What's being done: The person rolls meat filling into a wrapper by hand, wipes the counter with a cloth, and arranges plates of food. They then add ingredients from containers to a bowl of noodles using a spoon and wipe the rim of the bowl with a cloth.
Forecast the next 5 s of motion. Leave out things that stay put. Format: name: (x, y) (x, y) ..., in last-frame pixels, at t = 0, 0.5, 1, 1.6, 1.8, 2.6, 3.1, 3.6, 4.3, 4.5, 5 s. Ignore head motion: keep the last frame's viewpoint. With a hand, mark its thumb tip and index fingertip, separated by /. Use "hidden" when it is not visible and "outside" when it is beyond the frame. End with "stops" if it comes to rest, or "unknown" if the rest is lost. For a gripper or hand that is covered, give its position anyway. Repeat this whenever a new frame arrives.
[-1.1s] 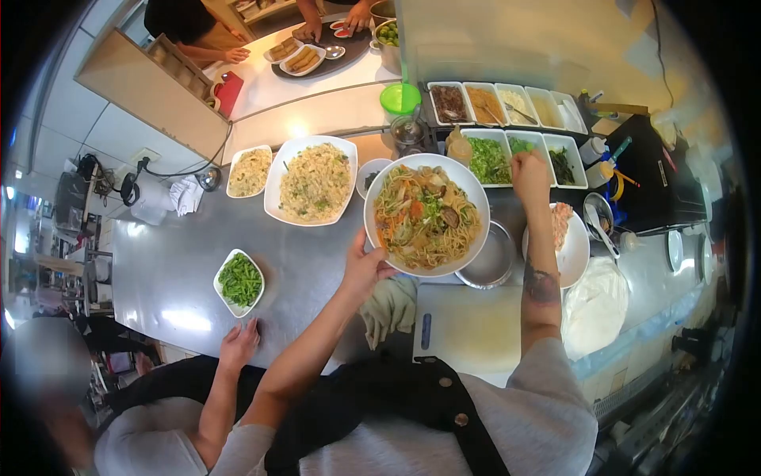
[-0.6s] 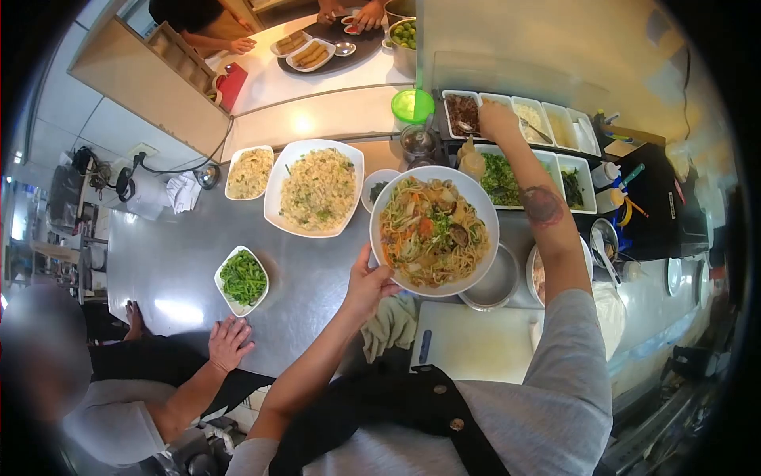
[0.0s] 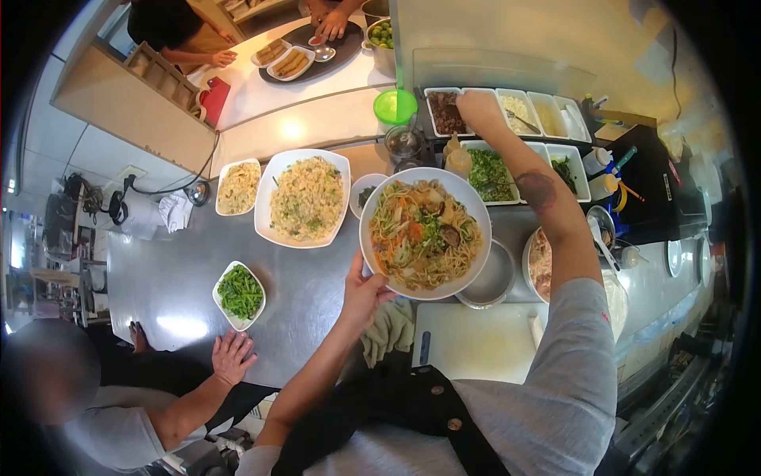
round white bowl of fried noodles: (424, 233) (425, 234) (424, 233) (426, 232) (425, 233) (425, 234) (425, 233) (420, 252) (312, 343) (311, 347) (307, 319)
large square white plate of fried rice: (303, 198) (303, 198) (303, 198) (303, 198) (303, 198) (303, 198) (303, 198) (303, 198) (303, 198) (302, 196) (293, 147)
metal serving spoon: hidden hidden (464, 114) (460, 144) (444, 183) hidden hidden (466, 110) hidden hidden hidden
left hand: (384, 276)/(370, 244) (384, 277)/(372, 245) (385, 278)/(373, 246) (386, 275)/(376, 246) (386, 277)/(377, 246) (387, 279)/(376, 249) (387, 282)/(387, 262) (379, 298)/(383, 280) (304, 387)/(303, 369) (304, 389)/(302, 371) (298, 367)/(298, 347)
right hand: (464, 105)/(467, 107) (465, 119)/(465, 120) (470, 122)/(463, 127) (484, 145)/(482, 148) (471, 182)/(470, 178) (464, 117)/(468, 119) (489, 137)/(487, 129) (488, 111)/(488, 108) (342, 263)/(333, 255) (304, 248)/(304, 235) (295, 181)/(296, 173)

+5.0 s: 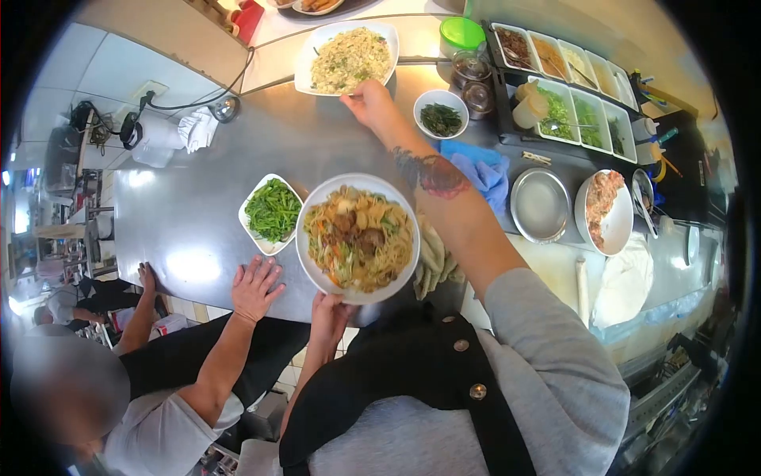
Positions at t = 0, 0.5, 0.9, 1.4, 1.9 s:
round white bowl of fried noodles: (357, 238) (352, 150) (323, 131) stops
large square white plate of fried rice: (347, 58) (354, 41) stops
left hand: (341, 296)/(340, 274) (346, 199)/(346, 185) (328, 212)/(339, 209) (324, 338)/(324, 326) (262, 238)/(266, 232)
right hand: (351, 90)/(351, 83) (429, 106)/(423, 99) (388, 223)/(382, 207) (436, 281)/(430, 264) (466, 331)/(475, 315)

